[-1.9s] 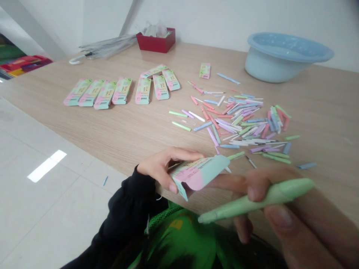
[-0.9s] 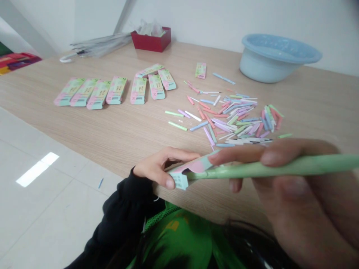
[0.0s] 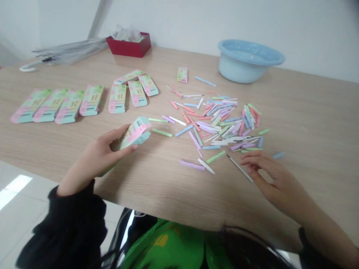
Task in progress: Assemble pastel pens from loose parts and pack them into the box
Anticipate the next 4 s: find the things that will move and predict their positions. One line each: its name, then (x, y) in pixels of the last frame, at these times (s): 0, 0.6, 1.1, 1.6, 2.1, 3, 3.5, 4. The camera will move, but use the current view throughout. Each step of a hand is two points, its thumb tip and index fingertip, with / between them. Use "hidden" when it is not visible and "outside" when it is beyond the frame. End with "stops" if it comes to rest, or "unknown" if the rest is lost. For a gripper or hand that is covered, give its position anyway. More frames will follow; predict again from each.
green pen barrel with open end: (216, 157) (216, 157) (216, 157) (217, 155) (217, 152) (219, 143) (199, 142) (177, 142)
thin green pen plunger: hidden hidden hidden hidden hidden hidden (233, 150) (195, 142)
white pen refill: (240, 168) (238, 163) (245, 161) (246, 157) hidden hidden hidden hidden
left hand: (137, 145)/(134, 126) (138, 137)/(132, 124) (175, 145)/(178, 144) (214, 160)/(210, 155) (212, 155)/(209, 153) (210, 145)/(213, 146) (218, 149)/(205, 158) (195, 143)/(188, 156)
right hand: (248, 168)/(239, 166) (241, 168)/(241, 176) (245, 166)/(245, 171) (245, 160)/(239, 159) (242, 148)/(236, 147) (247, 142)/(239, 136) (234, 149)/(233, 149) (217, 133)/(210, 132)

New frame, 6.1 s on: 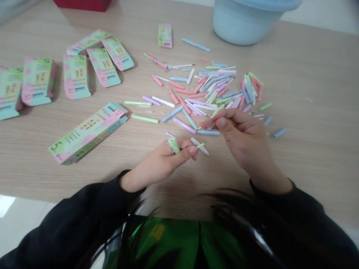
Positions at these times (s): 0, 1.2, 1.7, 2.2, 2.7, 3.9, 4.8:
green pen barrel with open end: (174, 146) (172, 140) (168, 140) (176, 138) (199, 154) (189, 147) (203, 147)
thin green pen plunger: (200, 146) (199, 140) (193, 149) (203, 144) (215, 137) (211, 136) (222, 134)
left hand: (197, 148)/(193, 162) (197, 143)/(186, 159) (198, 141)/(184, 161) (203, 145)/(193, 154) (206, 167)/(206, 172) (194, 147)/(193, 155) (200, 154)/(206, 160)
right hand: (216, 118)/(211, 120) (205, 134)/(202, 134) (193, 150)/(191, 150) (194, 151)/(192, 145) (213, 138)/(214, 134) (212, 141)/(204, 133) (221, 135)/(221, 132)

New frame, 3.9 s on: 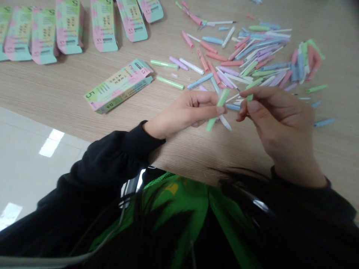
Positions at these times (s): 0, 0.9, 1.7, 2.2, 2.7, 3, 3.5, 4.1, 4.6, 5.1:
green pen barrel with open end: (218, 110) (233, 111) (225, 90) (217, 86) (223, 94) (220, 118) (213, 100) (206, 114) (200, 117) (204, 114)
thin green pen plunger: (249, 98) (266, 96) hidden hidden hidden hidden hidden hidden hidden hidden
white pen refill: hidden hidden hidden hidden (243, 89) (243, 89) (243, 89) (243, 89) (234, 90) (276, 39)
left hand: (224, 111)/(220, 119) (229, 119)/(234, 126) (233, 105)/(235, 105) (224, 87)/(228, 95) (224, 108)/(233, 109) (218, 121)/(235, 116) (210, 112)/(228, 107) (206, 125)/(214, 124) (198, 124)/(206, 127) (204, 124)/(211, 126)
right hand: (247, 106)/(241, 94) (264, 97)/(264, 93) (254, 103)/(246, 94) (230, 116)/(222, 110) (241, 115)/(237, 112) (232, 120)/(229, 117) (244, 113)/(238, 110) (238, 111)/(234, 105) (230, 94)/(223, 99) (271, 54)/(258, 52)

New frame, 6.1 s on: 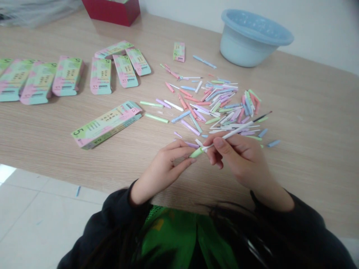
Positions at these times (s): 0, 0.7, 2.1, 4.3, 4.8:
green pen barrel with open end: (197, 152) (191, 153) hidden (147, 149) (162, 158)
white pen refill: (238, 130) (206, 143) (142, 128) (158, 128) (172, 142)
left hand: (196, 159)/(205, 156) (192, 157)/(201, 152) (150, 139)/(147, 159) (161, 139)/(161, 155) (175, 151)/(172, 168)
right hand: (212, 140)/(211, 162) (198, 148)/(194, 160) (177, 109)/(174, 113) (183, 96)/(184, 103) (187, 130)/(186, 136)

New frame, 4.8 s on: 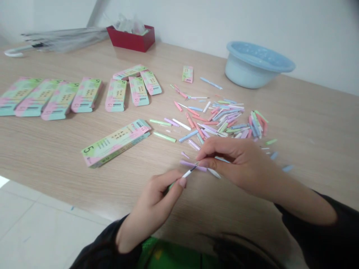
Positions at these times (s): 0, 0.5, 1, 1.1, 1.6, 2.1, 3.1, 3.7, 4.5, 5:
green pen barrel with open end: (172, 186) (174, 193) hidden hidden hidden hidden hidden hidden (220, 191) (205, 196)
white pen refill: (187, 174) (189, 181) (199, 176) (195, 172) (203, 173) (197, 168) (221, 184) (221, 185) hidden hidden
tapered green pen front barrel: hidden hidden hidden hidden (258, 160) (255, 163) (269, 159) (255, 169) (238, 178) (237, 182)
left hand: (186, 179)/(182, 198) (188, 186)/(185, 206) (197, 182)/(192, 201) (194, 177)/(191, 199) (203, 177)/(197, 197) (198, 172)/(192, 191) (221, 189)/(217, 206) (221, 190)/(218, 207) (223, 196)/(227, 190) (212, 181)/(214, 194)
right hand: (201, 159)/(199, 165) (204, 170)/(201, 177) (202, 178)/(197, 156) (213, 165)/(209, 151) (258, 159)/(252, 156) (255, 160)/(249, 160) (264, 165)/(256, 160) (250, 172)/(245, 167) (233, 187)/(229, 181) (231, 189)/(230, 187)

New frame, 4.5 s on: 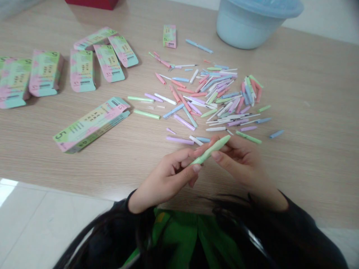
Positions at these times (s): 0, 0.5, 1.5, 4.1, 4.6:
long pastel pen box: (92, 125) (92, 125) (92, 125) (133, 186) (144, 185)
green pen barrel with open end: (199, 161) (182, 167) (192, 158) hidden hidden
tapered green pen front barrel: (218, 146) (215, 149) (215, 148) hidden outside
left hand: (202, 165)/(209, 160) (189, 152)/(194, 164) (205, 165)/(193, 160) (128, 198)/(155, 162) (132, 222)/(161, 177)

